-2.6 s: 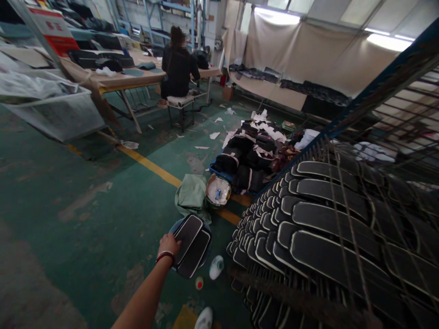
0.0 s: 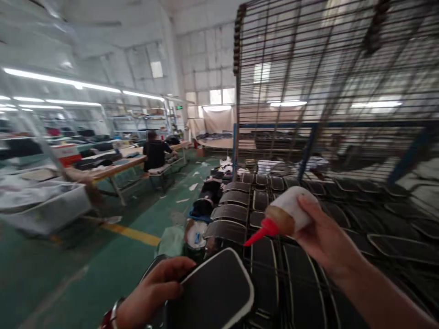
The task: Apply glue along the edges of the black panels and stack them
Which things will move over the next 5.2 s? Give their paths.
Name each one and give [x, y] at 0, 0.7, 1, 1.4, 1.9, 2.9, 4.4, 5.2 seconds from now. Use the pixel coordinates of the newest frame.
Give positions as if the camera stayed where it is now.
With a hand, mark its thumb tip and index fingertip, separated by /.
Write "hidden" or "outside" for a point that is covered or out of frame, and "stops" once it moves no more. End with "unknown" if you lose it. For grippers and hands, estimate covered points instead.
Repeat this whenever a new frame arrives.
white glue bottle with red nozzle: [287, 214] [284, 218] [285, 220] [291, 230] [298, 241] [293, 240] [264, 290] [278, 277]
black panel with pale edging: [208, 297] [215, 292] [214, 297] [211, 299] [208, 294] [213, 276] [198, 281] [204, 266]
left hand: [184, 290]/[197, 266] [194, 279]/[202, 262] [193, 284]/[203, 267] [192, 283]/[199, 266] [189, 276]/[195, 261] [203, 277]/[204, 261] [191, 265]/[193, 251] [188, 268]/[184, 261]
right hand: [300, 199]/[295, 196] [296, 203]/[288, 200] [297, 207]/[289, 203] [302, 216]/[292, 209] [311, 226]/[300, 220] [306, 228]/[303, 229] [278, 287]/[273, 254] [296, 284]/[298, 251]

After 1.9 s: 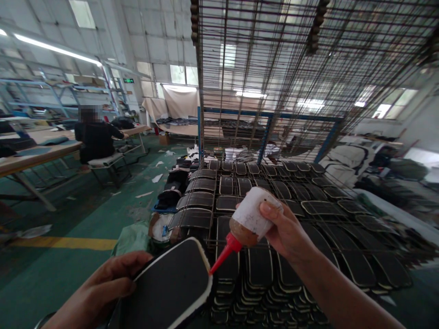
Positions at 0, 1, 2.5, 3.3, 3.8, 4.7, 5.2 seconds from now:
white glue bottle with red nozzle: [251, 218] [248, 217] [222, 268] [235, 252] [223, 269] [224, 260] [200, 269]
black panel with pale edging: [167, 290] [172, 270] [157, 279] [165, 261] [164, 258] [150, 241] [190, 232]
left hand: [142, 279]/[151, 260] [160, 275]/[162, 258] [148, 264]/[150, 249] [145, 269]/[138, 262] [144, 269]/[140, 262] [146, 262]/[142, 257] unknown
right hand: [262, 203]/[254, 199] [259, 205]/[257, 206] [234, 262]/[232, 233] [248, 255]/[252, 226] [236, 271]/[239, 237] [237, 246]/[230, 243] [217, 251]/[206, 248]

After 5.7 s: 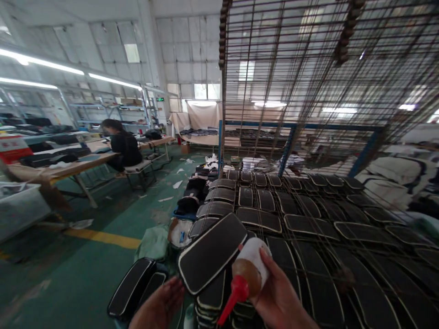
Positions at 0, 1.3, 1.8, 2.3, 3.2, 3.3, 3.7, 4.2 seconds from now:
white glue bottle with red nozzle: [250, 269] [283, 236] [282, 243] [281, 246] [261, 266] [258, 269] [253, 288] [248, 298]
black panel with pale edging: [212, 252] hidden hidden hidden [194, 296] [193, 297] [191, 290] [184, 281]
right hand: [260, 251]/[249, 248] [295, 227]/[292, 223] [295, 234]/[292, 229] [294, 237]/[291, 233] [272, 257]/[271, 244] [270, 261]/[269, 245] [265, 291]/[265, 253] [257, 305]/[260, 263]

